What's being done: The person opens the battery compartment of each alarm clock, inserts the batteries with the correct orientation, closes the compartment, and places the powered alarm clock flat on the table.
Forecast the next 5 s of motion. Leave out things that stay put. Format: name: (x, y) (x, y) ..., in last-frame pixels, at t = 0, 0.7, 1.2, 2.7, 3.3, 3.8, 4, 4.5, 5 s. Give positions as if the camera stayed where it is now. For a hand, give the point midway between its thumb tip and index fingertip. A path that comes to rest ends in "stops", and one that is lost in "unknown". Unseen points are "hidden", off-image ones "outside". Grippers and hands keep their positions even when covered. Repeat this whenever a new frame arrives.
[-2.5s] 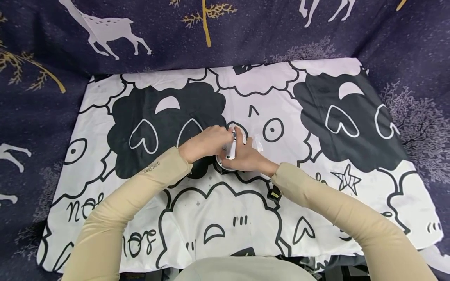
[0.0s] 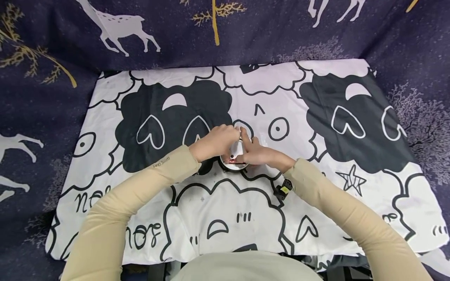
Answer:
right hand: (238, 142) (233, 145) (232, 146) (231, 146) (228, 147) (232, 145) (232, 144) (238, 139) (240, 150)

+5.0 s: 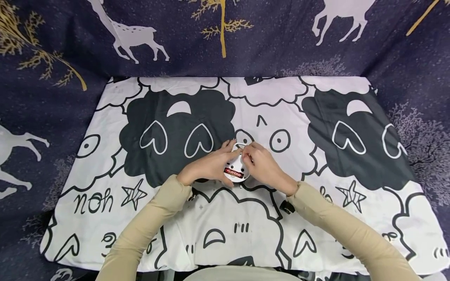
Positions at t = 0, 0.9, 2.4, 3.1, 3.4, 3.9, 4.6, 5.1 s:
right hand: (242, 158) (230, 170) (226, 173) (229, 175) (229, 175) (237, 177) (240, 154) (236, 158)

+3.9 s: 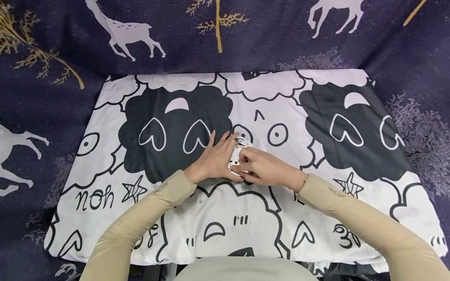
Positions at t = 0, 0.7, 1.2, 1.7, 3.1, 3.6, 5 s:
right hand: (235, 171) (237, 149) (234, 153) (232, 154) (233, 151) (231, 152) (239, 151)

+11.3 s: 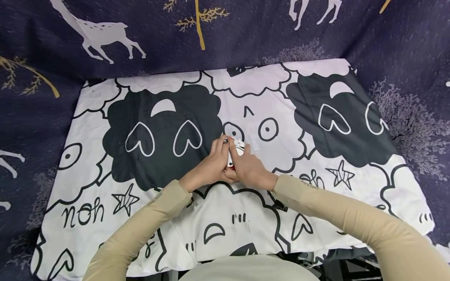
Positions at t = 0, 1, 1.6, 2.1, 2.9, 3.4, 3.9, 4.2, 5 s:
left hand: (233, 161) (232, 162) (232, 162) (230, 161) (223, 163) stops
right hand: (227, 153) (226, 153) (227, 155) (224, 157) (231, 164) stops

